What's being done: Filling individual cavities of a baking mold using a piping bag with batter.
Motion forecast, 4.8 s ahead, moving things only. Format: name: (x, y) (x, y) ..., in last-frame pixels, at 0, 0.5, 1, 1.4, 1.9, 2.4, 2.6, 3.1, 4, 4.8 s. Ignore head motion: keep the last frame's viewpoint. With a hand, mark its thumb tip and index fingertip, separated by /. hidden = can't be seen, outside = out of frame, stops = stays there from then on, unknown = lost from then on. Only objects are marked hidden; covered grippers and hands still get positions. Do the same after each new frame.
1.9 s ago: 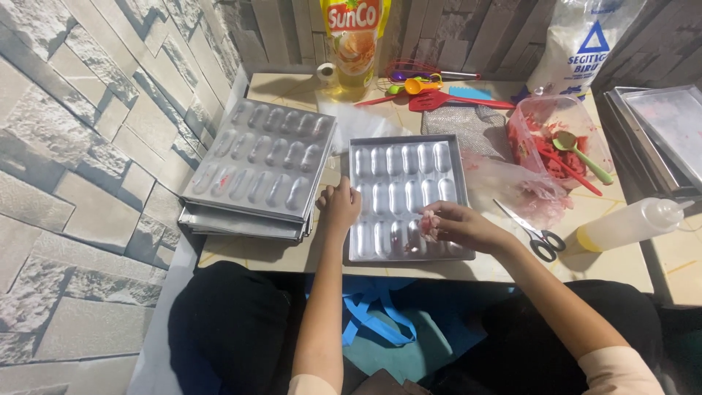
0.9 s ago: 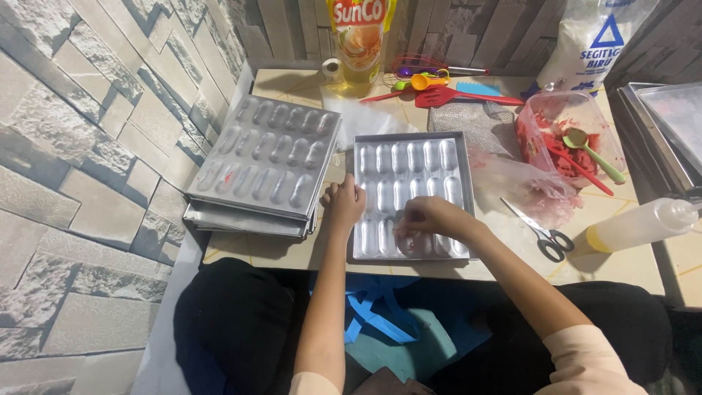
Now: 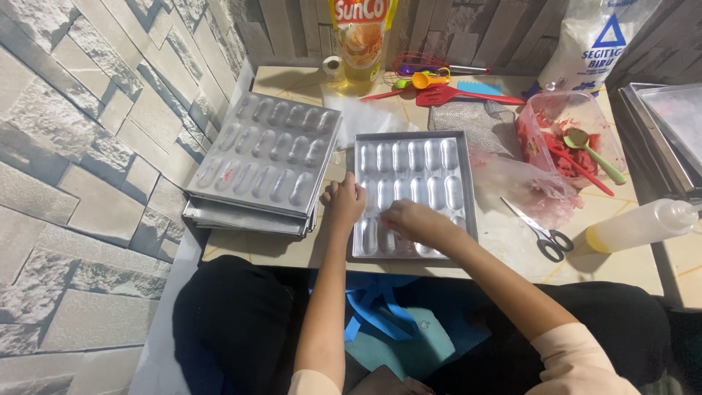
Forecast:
crumpled stained tissue: (385, 223) (385, 240) (401, 245) (405, 224) (397, 244) (416, 254) (420, 248) (425, 228) (411, 215) (390, 242)
right hand: (388, 229)/(386, 222) (393, 253)/(390, 250) (420, 250)/(412, 256) (408, 230)/(405, 226) (403, 257)/(395, 251) (431, 259)/(424, 266) (426, 258)/(422, 256) (433, 226)/(416, 213) (417, 230)/(409, 204) (393, 252)/(394, 248)

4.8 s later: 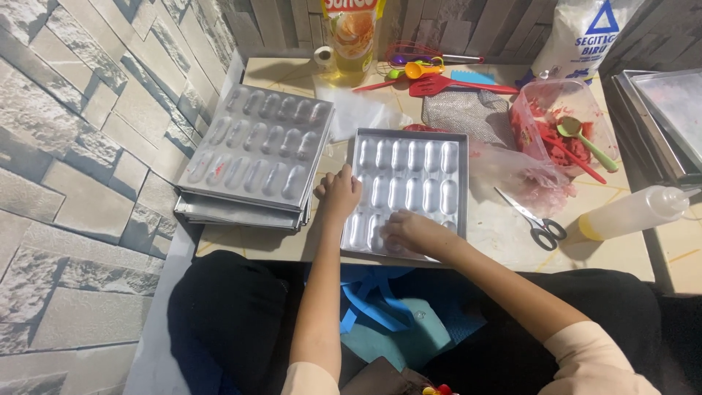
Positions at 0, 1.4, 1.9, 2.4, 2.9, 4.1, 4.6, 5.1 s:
crumpled stained tissue: (385, 234) (411, 237) (431, 245) (427, 229) (428, 252) (448, 233) (502, 195) (510, 190)
right hand: (389, 244)/(389, 240) (419, 245)/(414, 238) (442, 253)/(437, 257) (434, 238)/(432, 237) (437, 263)/(435, 262) (453, 245)/(445, 226) (501, 208)/(516, 190) (509, 194)/(506, 185)

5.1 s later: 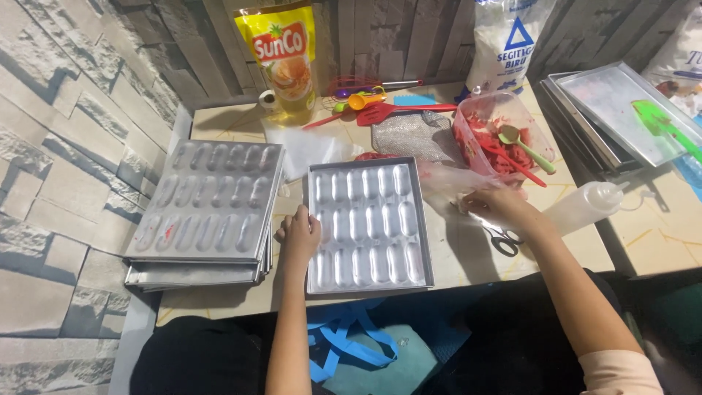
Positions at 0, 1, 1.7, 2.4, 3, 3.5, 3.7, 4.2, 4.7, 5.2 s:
crumpled stained tissue: (463, 205) (468, 208) (463, 207) (463, 205) (454, 196) (433, 190) (442, 186) (407, 217) (411, 259) (411, 270)
right hand: (463, 209)/(459, 201) (468, 212)/(472, 201) (467, 208)/(471, 206) (476, 211)/(471, 209) (448, 196)/(448, 196) (458, 189)/(436, 175) (450, 192)/(440, 180) (415, 235)/(412, 227) (422, 269)/(416, 265) (417, 290)/(419, 276)

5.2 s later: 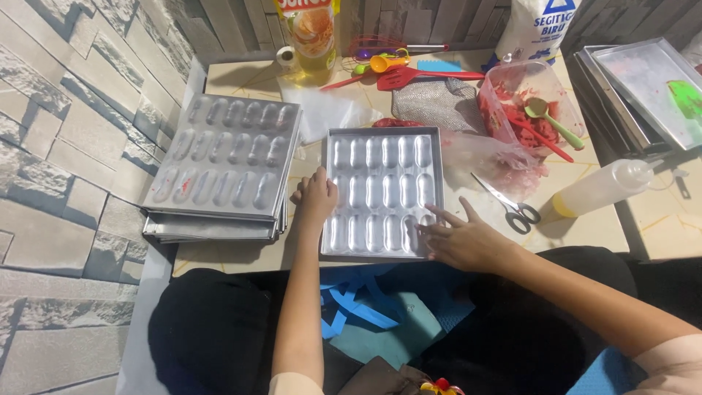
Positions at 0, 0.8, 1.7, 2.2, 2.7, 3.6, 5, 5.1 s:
crumpled stained tissue: (424, 237) (409, 229) (370, 226) (376, 228) (379, 239) (359, 205) (407, 237) (401, 223)
right hand: (429, 256)/(432, 244) (408, 251)/(416, 240) (366, 239)/(364, 227) (378, 234)/(371, 223) (380, 252)/(376, 247) (362, 217)/(355, 207) (408, 241)/(404, 238) (403, 227)/(397, 225)

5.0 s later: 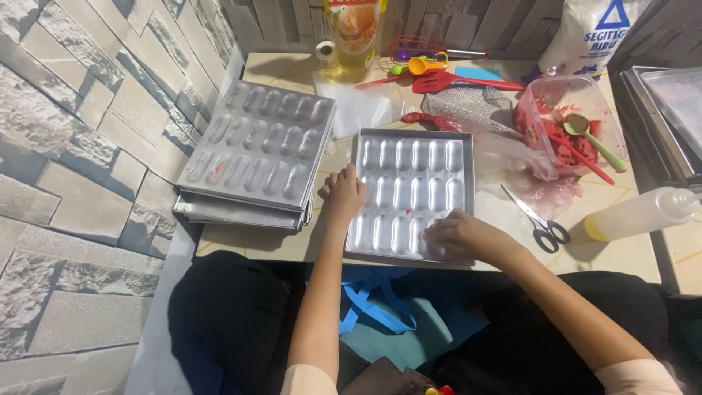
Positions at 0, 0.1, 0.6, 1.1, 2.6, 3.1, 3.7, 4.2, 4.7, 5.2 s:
crumpled stained tissue: (432, 244) (428, 229) (414, 221) (418, 205) (444, 221) (438, 209) (443, 206) (402, 201) (391, 211) (395, 208)
right hand: (432, 248)/(429, 244) (429, 233)/(423, 231) (424, 228)/(419, 226) (418, 208)/(421, 200) (443, 212)/(435, 217) (437, 220)/(428, 200) (436, 202)/(426, 195) (393, 207)/(395, 197) (402, 222)/(397, 214) (398, 215)/(397, 207)

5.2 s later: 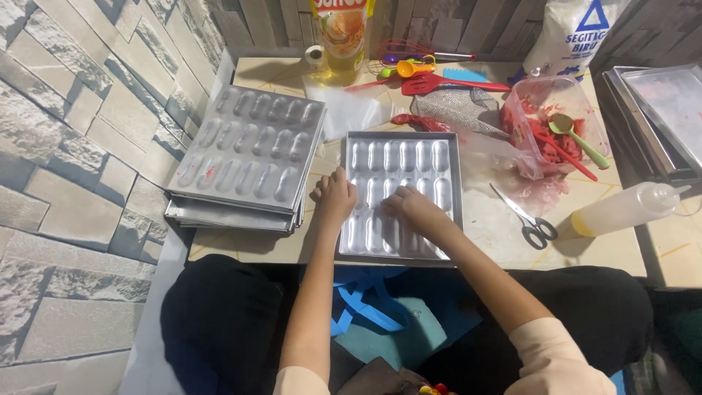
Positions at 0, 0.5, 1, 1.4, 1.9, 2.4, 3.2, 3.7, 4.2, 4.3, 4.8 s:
crumpled stained tissue: (388, 206) (369, 208) (388, 213) (392, 208) (405, 220) (422, 248) (515, 199) (507, 205) stops
piping bag with red batter: (489, 150) (489, 150) (489, 150) (489, 150) (489, 150) (489, 150) (489, 150) (489, 150) (460, 132) (459, 129) (483, 130)
right hand: (392, 213)/(390, 206) (367, 215)/(366, 209) (393, 217)/(390, 215) (395, 206)/(393, 204) (411, 228)/(401, 223) (423, 253)/(417, 249) (508, 195)/(505, 185) (506, 176)/(503, 168) (459, 149)/(452, 129) (459, 141)/(452, 128) (472, 129)/(476, 122)

